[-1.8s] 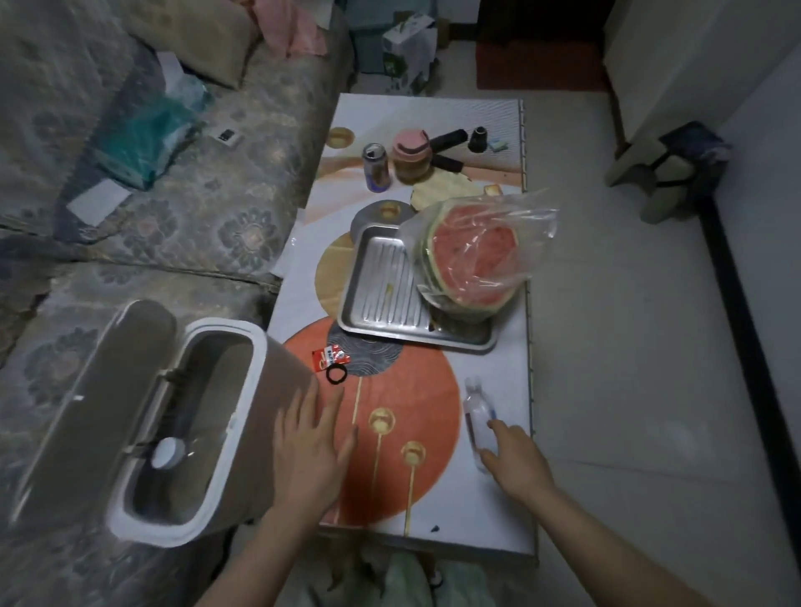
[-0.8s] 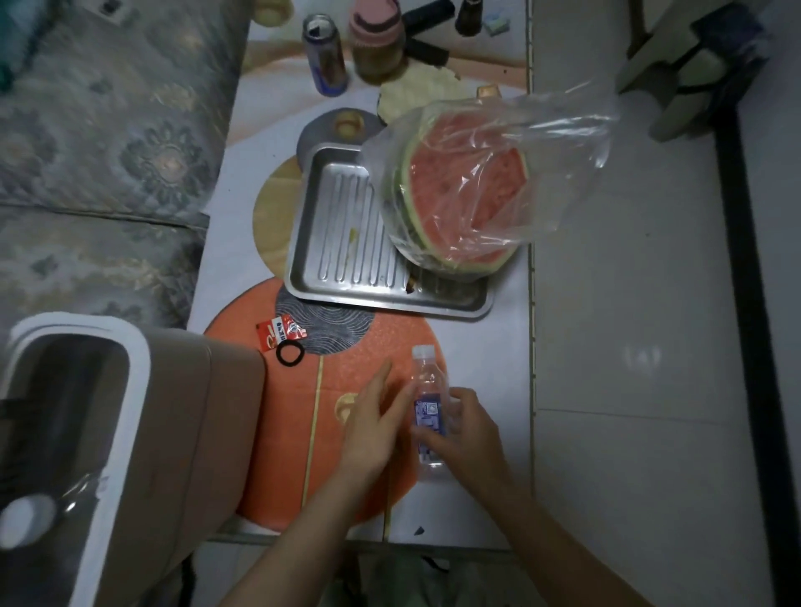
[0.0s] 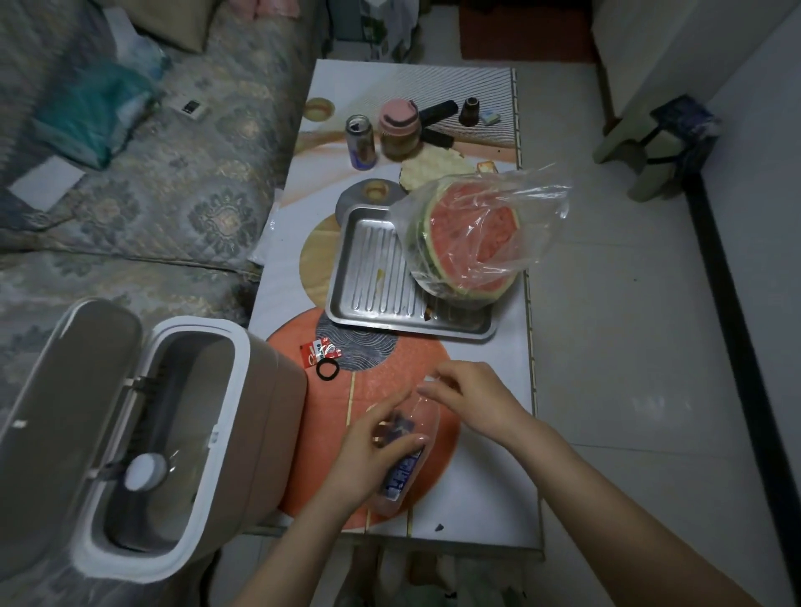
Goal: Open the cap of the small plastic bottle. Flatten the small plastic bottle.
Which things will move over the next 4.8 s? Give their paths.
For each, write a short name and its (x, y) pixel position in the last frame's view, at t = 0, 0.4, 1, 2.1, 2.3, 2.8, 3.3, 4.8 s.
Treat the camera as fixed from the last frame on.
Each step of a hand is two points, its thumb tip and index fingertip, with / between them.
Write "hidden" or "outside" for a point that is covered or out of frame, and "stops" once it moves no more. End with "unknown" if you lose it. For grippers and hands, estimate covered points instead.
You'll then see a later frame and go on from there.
small clear plastic bottle with purple label: (405, 453) (392, 470) (383, 485) (405, 432) (402, 429) (411, 435) (408, 443) hidden
small white bottle cap: (429, 382) (439, 404) (445, 421) (471, 401) stops
left hand: (425, 436)/(414, 383) (412, 455)/(413, 422) (409, 479)/(406, 431) (405, 420)/(389, 417) (402, 419)/(386, 423) (403, 408)/(401, 381) (406, 405)/(397, 379) (410, 414)/(407, 386)
right hand: (415, 384)/(433, 394) (425, 390)/(423, 379) (437, 438)/(429, 413) (415, 428)/(427, 408) (394, 466)/(410, 418) (406, 441)/(414, 414) (417, 409)/(431, 392) (413, 424)/(430, 392)

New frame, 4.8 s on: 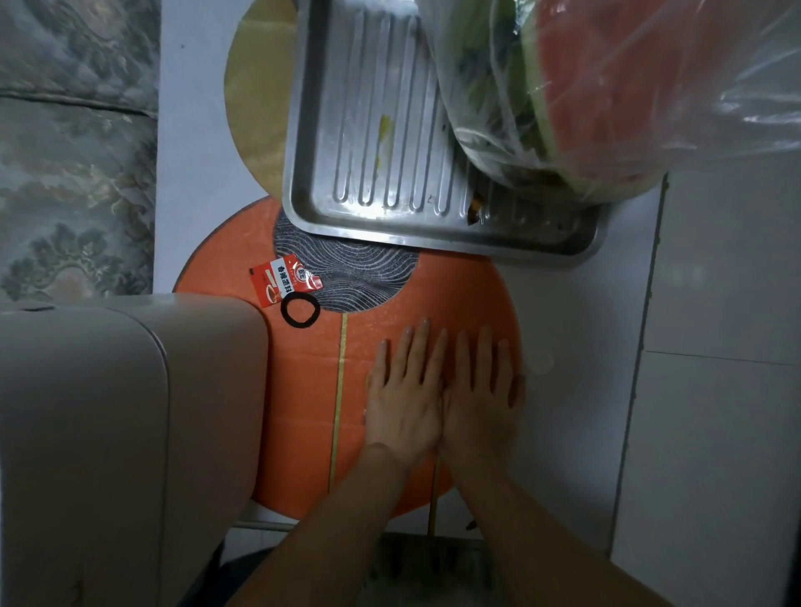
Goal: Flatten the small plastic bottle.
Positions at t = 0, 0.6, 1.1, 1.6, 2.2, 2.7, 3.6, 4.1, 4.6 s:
small clear plastic bottle with purple label: hidden hidden (446, 444) (440, 436) (439, 429) (427, 421) hidden hidden hidden
left hand: (437, 385)/(432, 336) (442, 377)/(428, 324) (440, 373)/(426, 320) (442, 370)/(438, 319) (443, 355)/(435, 309) (416, 464)/(394, 457) (428, 379)/(420, 331) (428, 370)/(428, 323) (424, 377)/(428, 327)
right hand: (441, 390)/(468, 343) (442, 378)/(467, 333) (451, 362)/(473, 324) (454, 366)/(472, 334) (446, 364)/(470, 328) (464, 361)/(476, 325) (433, 394)/(454, 363) (427, 384)/(461, 350) (436, 378)/(460, 352)

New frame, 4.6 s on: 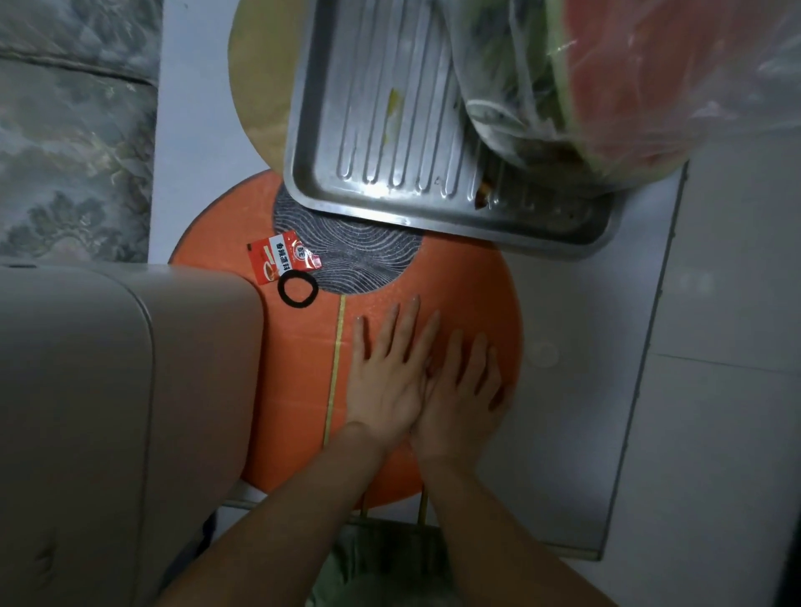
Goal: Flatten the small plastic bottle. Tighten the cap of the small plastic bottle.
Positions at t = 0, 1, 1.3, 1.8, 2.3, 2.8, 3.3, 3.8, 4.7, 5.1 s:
small clear plastic bottle with purple label: hidden (410, 429) (410, 447) (418, 498) outside hidden hidden hidden hidden hidden
small white bottle cap: (543, 354) (543, 354) (536, 365) (517, 391) outside hidden hidden hidden hidden hidden
left hand: (422, 365)/(428, 314) (412, 415)/(398, 408) (411, 422)/(401, 400) (436, 450)/(451, 432) outside unknown
right hand: (434, 366)/(461, 341) (449, 386)/(473, 352) (518, 361)/(541, 318) (511, 389)/(505, 368) unknown

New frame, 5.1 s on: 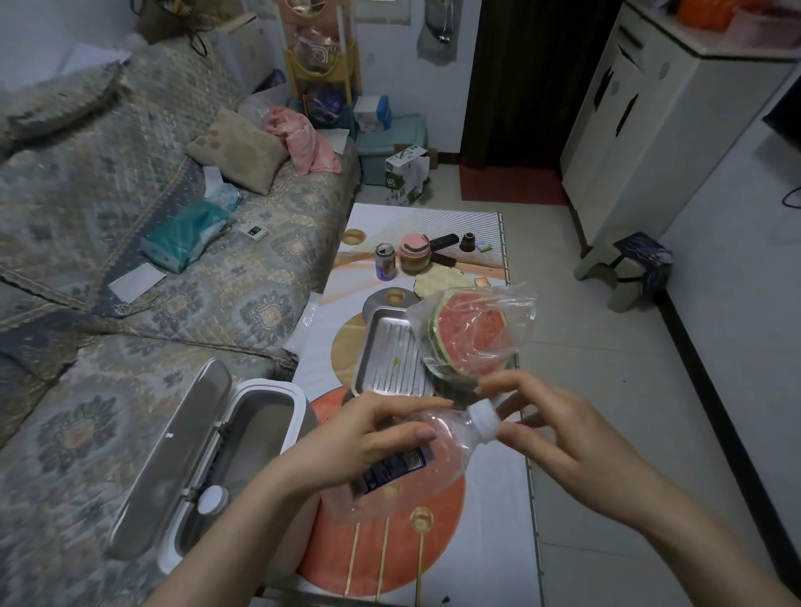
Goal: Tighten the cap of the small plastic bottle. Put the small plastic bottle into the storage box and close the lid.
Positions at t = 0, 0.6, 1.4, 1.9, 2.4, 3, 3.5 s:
small clear plastic bottle with purple label: (400, 466) (390, 478) (240, 449) (231, 461) hidden hidden hidden
small white bottle cap: (484, 419) (470, 424) (287, 419) (227, 441) hidden hidden hidden
white hinged storage box lid: (171, 457) (171, 457) (171, 457) (171, 457) (193, 443) (233, 466) (224, 483)
left hand: (433, 426)/(455, 399) (421, 434)/(444, 415) (215, 523)/(190, 478) (189, 529)/(174, 497) (191, 506)/(166, 474) (259, 542)/(253, 485) (291, 542)/(292, 476)
right hand: (489, 413)/(472, 395) (467, 434)/(452, 407) (279, 428)/(285, 408) (261, 469)/(265, 445) (316, 488)/(315, 462) (370, 525)/(368, 499) (384, 537)/(381, 513)

